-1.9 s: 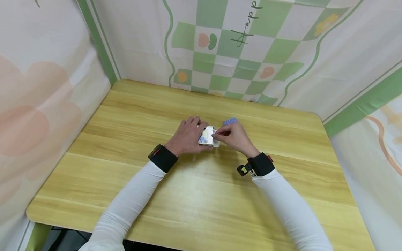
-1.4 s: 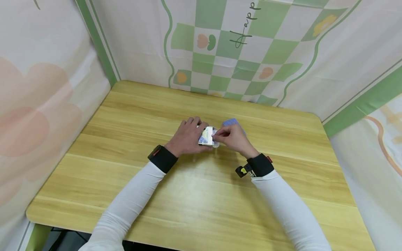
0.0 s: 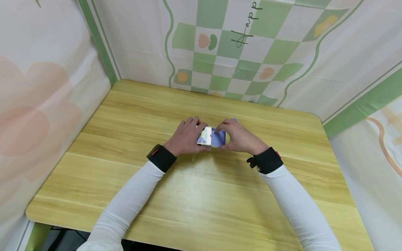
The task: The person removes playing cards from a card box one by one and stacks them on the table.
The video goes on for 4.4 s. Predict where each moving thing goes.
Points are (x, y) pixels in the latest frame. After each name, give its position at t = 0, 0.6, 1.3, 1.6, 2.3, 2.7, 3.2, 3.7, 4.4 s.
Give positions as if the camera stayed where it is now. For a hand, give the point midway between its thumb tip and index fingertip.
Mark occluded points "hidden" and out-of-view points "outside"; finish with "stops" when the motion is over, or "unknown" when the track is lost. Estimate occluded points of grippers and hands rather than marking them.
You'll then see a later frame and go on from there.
blue-backed playing card: (217, 137) (221, 138) (234, 123) stops
right hand: (224, 142) (230, 141) (243, 126) (242, 128) (242, 128) (242, 129) (242, 129) (236, 131) (220, 142)

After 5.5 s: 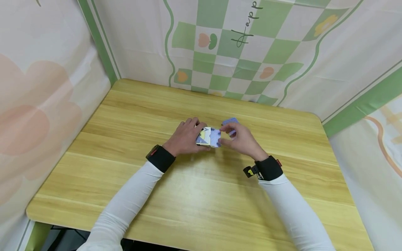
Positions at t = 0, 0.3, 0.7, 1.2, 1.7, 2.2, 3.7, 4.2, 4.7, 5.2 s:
blue-backed playing card: (215, 137) (215, 138) (217, 139) (230, 130) (234, 125) (233, 126) (232, 126) (232, 127) (235, 124) (235, 124)
right hand: (226, 138) (221, 143) (221, 144) (240, 136) (243, 128) (241, 130) (241, 131) (240, 130) (223, 140) (221, 141)

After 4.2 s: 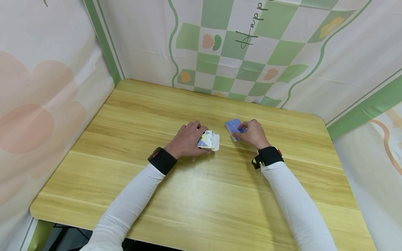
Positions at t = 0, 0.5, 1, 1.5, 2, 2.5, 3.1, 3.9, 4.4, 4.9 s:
playing card box: (205, 139) (209, 140) (210, 140) (209, 139) (209, 138) (211, 139) (216, 140) stops
blue-backed playing card: hidden hidden hidden (220, 140) (221, 140) (223, 141) (232, 142) (246, 128) (242, 127) (240, 128)
left hand: (215, 142) (219, 142) (220, 142) (220, 141) (219, 141) (221, 141) (227, 143) stops
right hand: (243, 132) (226, 141) (224, 142) (228, 142) (227, 142) (228, 145) (233, 146) (252, 135) (247, 132) (246, 132)

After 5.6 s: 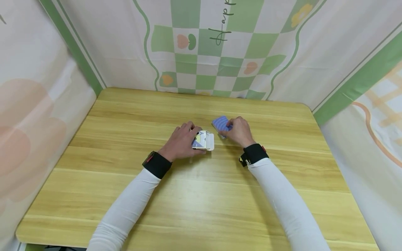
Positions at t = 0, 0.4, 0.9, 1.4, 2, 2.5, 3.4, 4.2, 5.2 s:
blue-backed playing card: hidden hidden hidden hidden (212, 139) (213, 140) (219, 138) (222, 124) (222, 124)
right hand: (230, 130) (230, 130) (221, 133) (216, 140) (224, 138) (218, 144) (230, 141) (232, 128) (232, 129)

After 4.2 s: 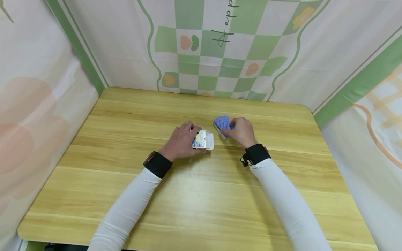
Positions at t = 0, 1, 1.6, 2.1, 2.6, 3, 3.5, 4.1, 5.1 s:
blue-backed playing card: hidden hidden hidden hidden hidden hidden (213, 139) (213, 139) (223, 135)
right hand: (233, 129) (233, 130) (232, 131) (231, 128) (216, 140) (218, 142) (223, 142) (218, 143) (233, 138)

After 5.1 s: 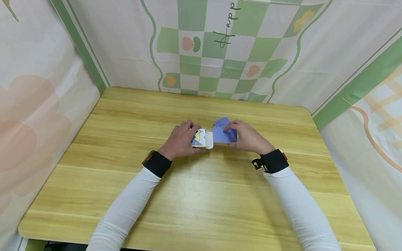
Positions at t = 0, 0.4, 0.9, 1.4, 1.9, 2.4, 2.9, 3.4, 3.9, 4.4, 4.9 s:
blue-backed playing card: (224, 135) (228, 126) stops
right hand: (233, 139) (237, 130) (233, 128) (233, 129) (232, 130) (232, 130) (222, 133) (217, 142) (219, 142) (222, 143) (222, 137)

